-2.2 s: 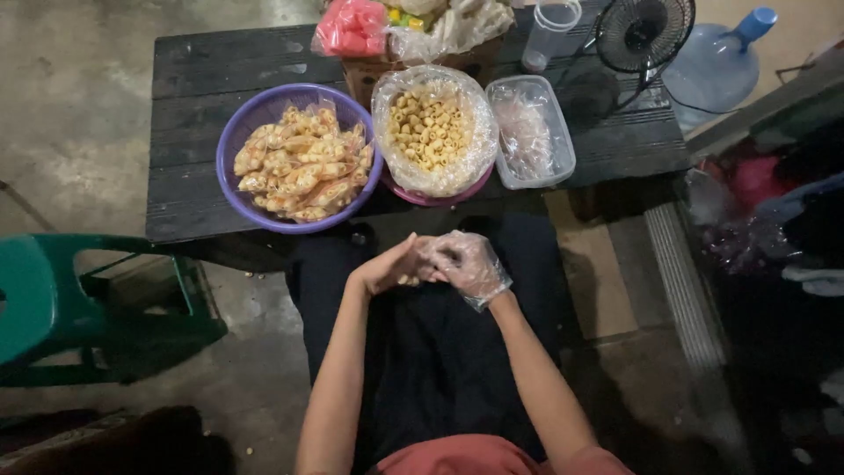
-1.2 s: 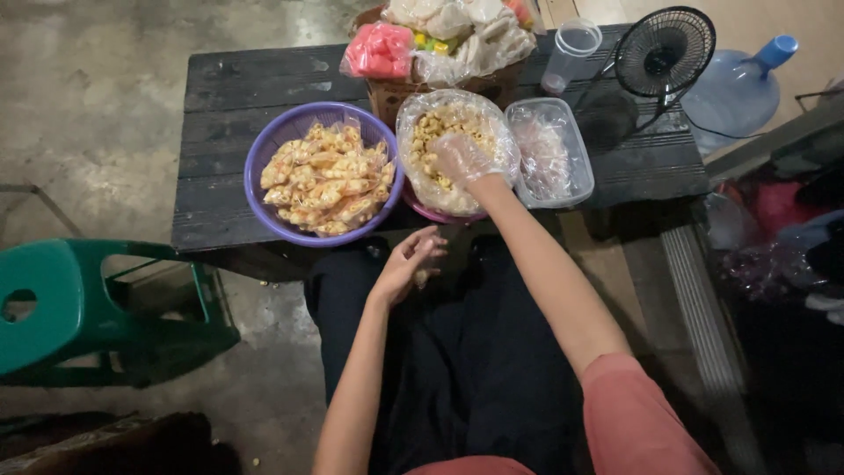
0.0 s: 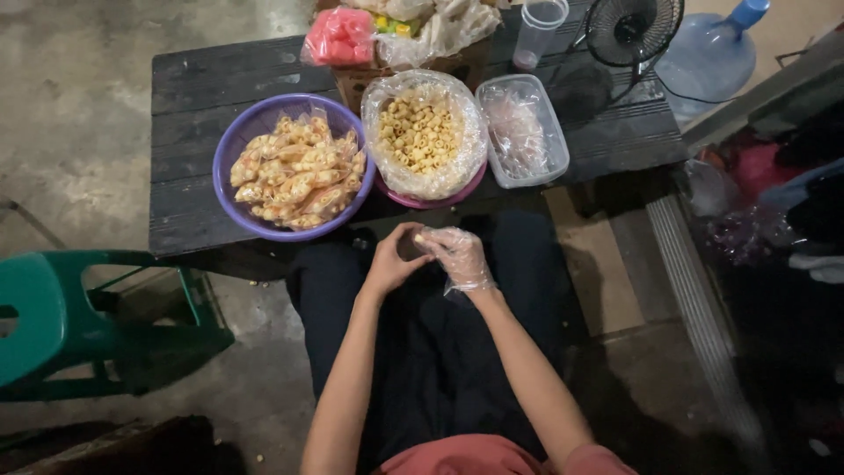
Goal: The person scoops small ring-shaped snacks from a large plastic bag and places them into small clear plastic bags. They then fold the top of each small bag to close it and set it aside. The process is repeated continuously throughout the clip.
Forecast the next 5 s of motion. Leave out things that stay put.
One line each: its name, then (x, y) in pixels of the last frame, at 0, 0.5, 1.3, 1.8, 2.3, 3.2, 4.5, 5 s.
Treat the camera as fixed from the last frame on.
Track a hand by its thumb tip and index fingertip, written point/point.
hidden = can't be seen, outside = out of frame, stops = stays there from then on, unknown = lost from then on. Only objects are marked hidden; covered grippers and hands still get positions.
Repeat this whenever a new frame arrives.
small clear plastic snack bag: (413, 247) (412, 244) (418, 229) (422, 227) (421, 228) (425, 241) (402, 243) (403, 234)
left hand: (434, 260)/(423, 225) (432, 259)/(423, 222) (421, 239)/(407, 214) (418, 236)/(411, 222) (420, 239)/(412, 224) (417, 242)/(411, 220) (398, 221)/(406, 207) (413, 230)/(400, 207)
right hand: (422, 241)/(421, 236) (428, 241)/(423, 223) (436, 229)/(439, 226) (422, 242)/(427, 234) (427, 235)/(428, 236) (438, 227)/(444, 225) (422, 161)/(424, 156) (394, 166)/(406, 155)

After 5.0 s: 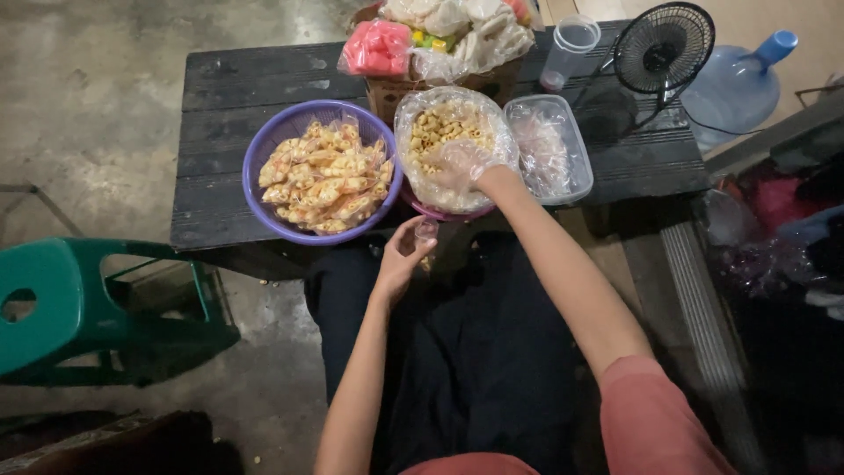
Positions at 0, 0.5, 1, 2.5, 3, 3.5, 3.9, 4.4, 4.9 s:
small clear plastic snack bag: (426, 244) (426, 240) (428, 238) (438, 254) (435, 256) (442, 243) stops
left hand: (437, 241)/(424, 217) (448, 249)/(429, 219) (448, 248)/(429, 218) (455, 269)/(448, 235) (454, 274)/(449, 236) (446, 252)/(436, 232) (448, 255)/(438, 235) (445, 249)/(437, 235) (445, 248)/(438, 237)
right hand: (424, 176)/(434, 166) (423, 177)/(428, 169) (431, 164)/(436, 159) (455, 253)/(450, 237) (445, 259)/(448, 251) (462, 246)/(466, 243) stops

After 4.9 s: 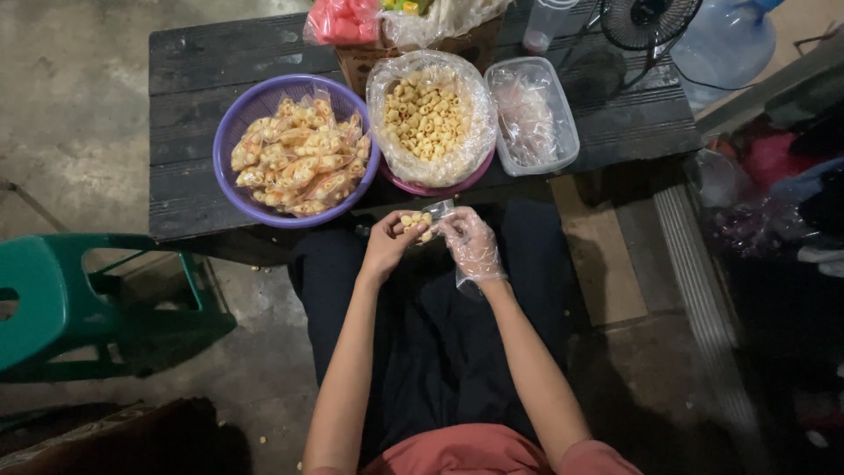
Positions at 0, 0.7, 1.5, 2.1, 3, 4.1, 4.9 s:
small clear plastic snack bag: (423, 222) (424, 222) (424, 227) (425, 225) (423, 222) (407, 239) (407, 224)
left hand: (426, 225)/(419, 214) (424, 224)/(419, 214) (425, 225)/(422, 216) (422, 223)/(419, 214) (419, 219)/(419, 215) (388, 203)/(431, 211) (427, 237)/(410, 200)
right hand: (438, 224)/(443, 220) (438, 227)/(445, 222) (437, 229)/(443, 228) (442, 226)/(448, 220) (440, 224)/(446, 219) (410, 134)/(408, 122) (417, 139)/(419, 138)

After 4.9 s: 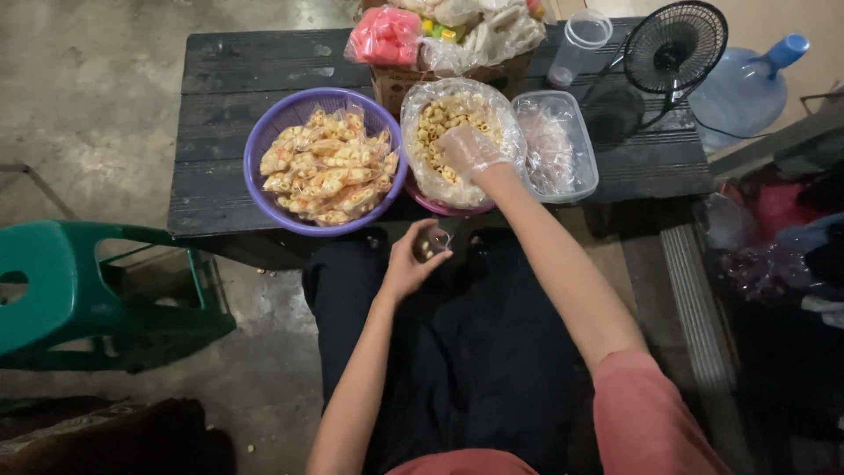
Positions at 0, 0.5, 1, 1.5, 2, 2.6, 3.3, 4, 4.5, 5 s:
small clear plastic snack bag: (433, 243) (430, 242) (432, 243) (445, 257) (445, 257) (442, 256) (448, 256) (450, 260) (448, 261) (442, 275)
left hand: (451, 258)/(437, 220) (452, 256)/(436, 219) (454, 256)/(440, 220) (464, 274)/(458, 238) (462, 271)/(458, 234) (462, 271)/(458, 230) (461, 267)/(454, 246) (456, 253)/(454, 243) (456, 256)/(454, 247) (448, 258)/(450, 258)
right hand: (446, 160)/(448, 159) (455, 165)/(452, 162) (464, 200)/(467, 190) (458, 252)/(458, 242) (465, 256)/(453, 239) (455, 255)/(459, 253) (464, 251)/(466, 247) (465, 256)/(467, 251) (467, 256)/(468, 252) (459, 263)/(459, 257)

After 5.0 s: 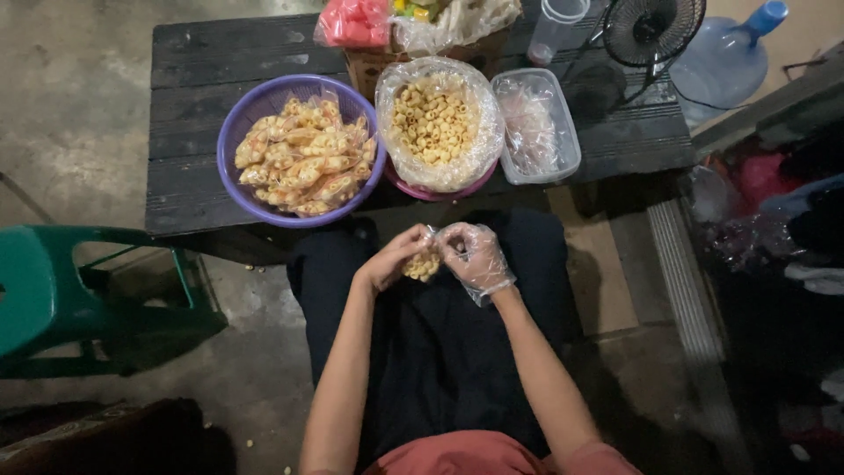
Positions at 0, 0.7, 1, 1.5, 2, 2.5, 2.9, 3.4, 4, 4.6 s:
small clear plastic snack bag: (422, 259) (417, 240) (414, 237) (414, 235) (420, 237) (423, 238) (422, 239) (421, 244) stops
left hand: (427, 242)/(429, 242) (401, 210)/(437, 214) (399, 211)/(430, 213) (400, 211)/(430, 212) (425, 230)/(422, 209) (440, 256)/(430, 228) (438, 254)/(430, 226) (434, 260)/(433, 229) (441, 257)/(436, 228) (446, 255)/(442, 227)
right hand: (438, 246)/(438, 240) (424, 138)/(423, 130) (421, 160)/(428, 150) (430, 149)/(430, 148) (422, 126)/(425, 123) (436, 234)/(435, 221) (432, 235)/(429, 226) (429, 238)/(426, 231) (433, 231)/(430, 223) (438, 225)/(435, 210)

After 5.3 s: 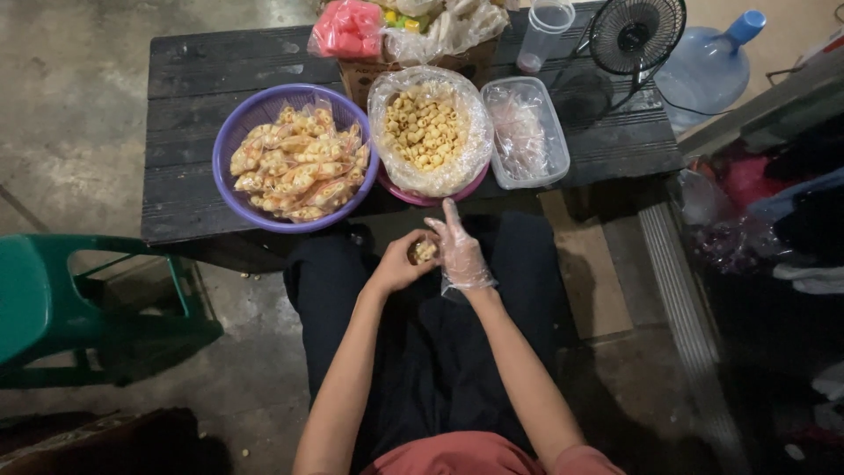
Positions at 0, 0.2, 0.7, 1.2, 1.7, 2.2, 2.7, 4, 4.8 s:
small clear plastic snack bag: (423, 251) (422, 249) (420, 247) (418, 245) (420, 238) (419, 244) (423, 244) (409, 241) (413, 236)
left hand: (440, 265)/(437, 234) (438, 264)/(436, 236) (436, 260)/(427, 236) (435, 256)/(428, 231) (435, 250)/(430, 231) (435, 247)/(427, 234) (421, 233)/(424, 235) (401, 215)/(424, 219) (421, 235)/(412, 209)
right hand: (435, 235)/(431, 211) (456, 219)/(454, 200) (446, 241)/(431, 209) (432, 231)/(432, 224) (431, 236)/(432, 230) (430, 236)/(431, 232) (431, 235)/(433, 231) (406, 144)/(406, 140) (415, 139)/(416, 141)

